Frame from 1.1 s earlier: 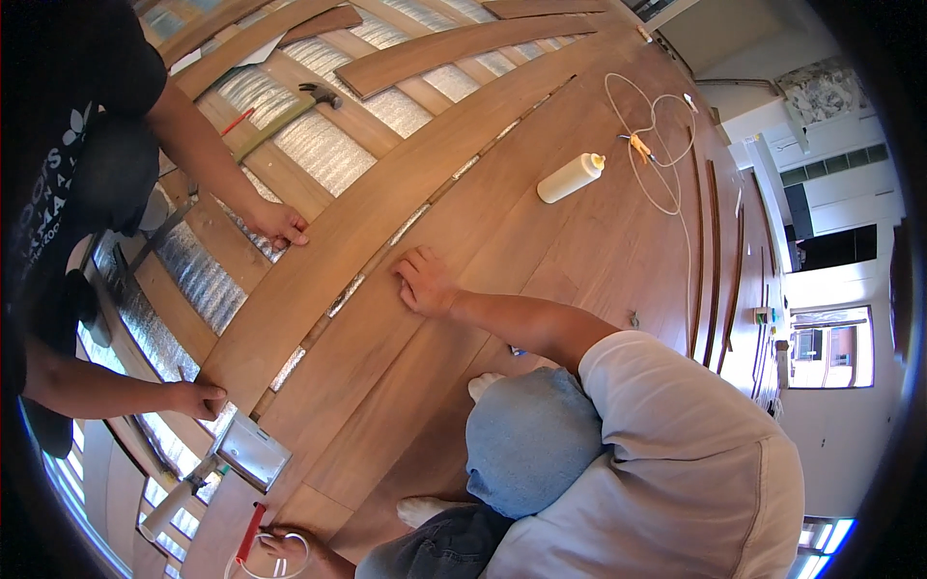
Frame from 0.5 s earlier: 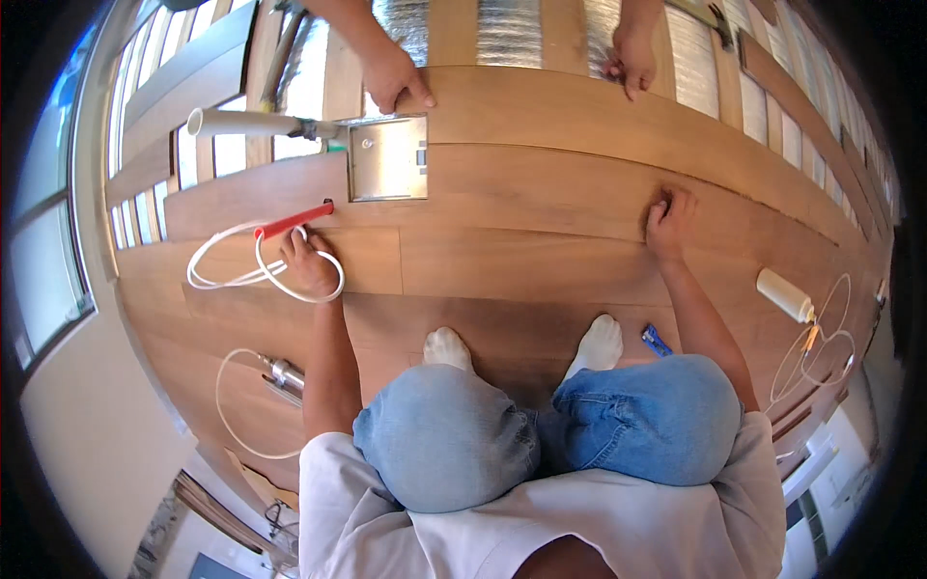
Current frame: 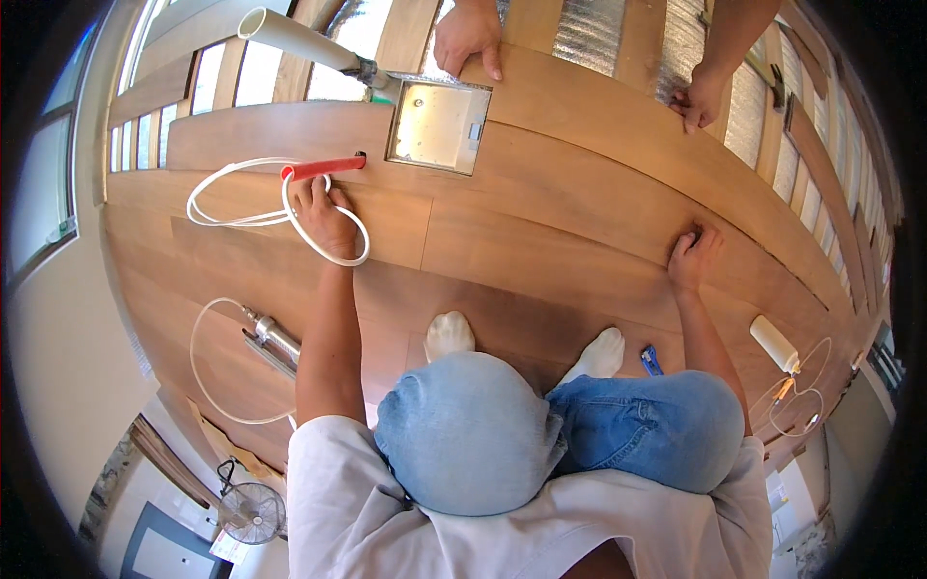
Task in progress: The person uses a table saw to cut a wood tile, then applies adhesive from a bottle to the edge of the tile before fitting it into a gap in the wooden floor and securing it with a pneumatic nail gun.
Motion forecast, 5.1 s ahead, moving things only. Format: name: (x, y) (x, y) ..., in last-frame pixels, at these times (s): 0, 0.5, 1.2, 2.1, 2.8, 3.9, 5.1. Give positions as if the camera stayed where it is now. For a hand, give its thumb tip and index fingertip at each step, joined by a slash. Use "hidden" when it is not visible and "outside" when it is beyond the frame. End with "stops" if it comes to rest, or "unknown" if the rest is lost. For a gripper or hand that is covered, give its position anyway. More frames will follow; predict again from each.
right hand: (693, 235)/(701, 222) (693, 234)/(701, 221) (692, 235)/(700, 221) (693, 234)/(701, 221) (694, 234)/(701, 221) (696, 236)/(701, 220) (495, 212)/(479, 182)

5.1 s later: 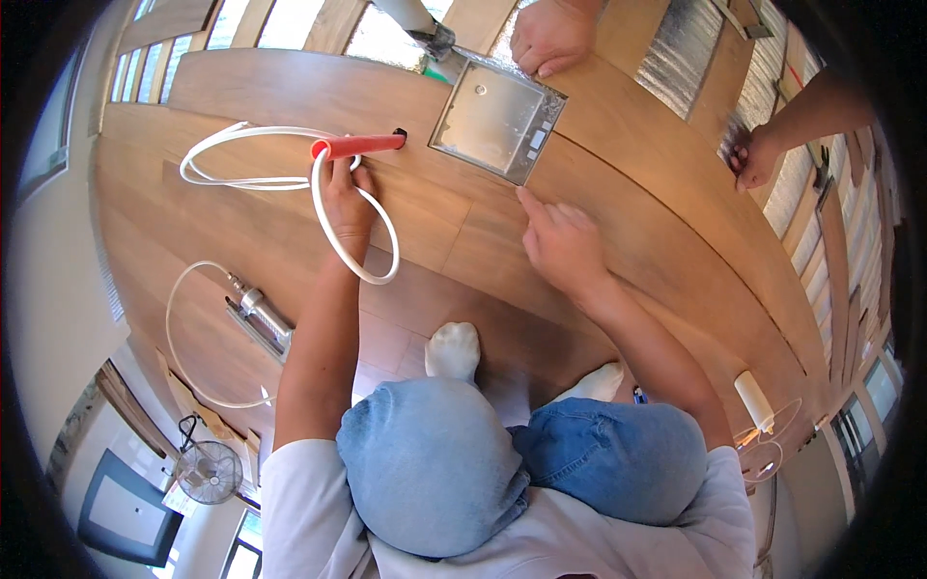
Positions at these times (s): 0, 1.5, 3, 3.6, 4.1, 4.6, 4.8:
left hand: (358, 167)/(353, 136) (360, 166)/(355, 143) (333, 144)/(323, 129) (332, 146)/(322, 138) (328, 143)/(317, 125) (342, 146)/(334, 133) (356, 159)/(344, 130)
right hand: (535, 227)/(526, 192) (652, 255)/(656, 230) (624, 244)/(635, 224) (526, 217)/(515, 190) (736, 346)/(746, 344) (736, 313)/(748, 304) (683, 283)/(707, 253)

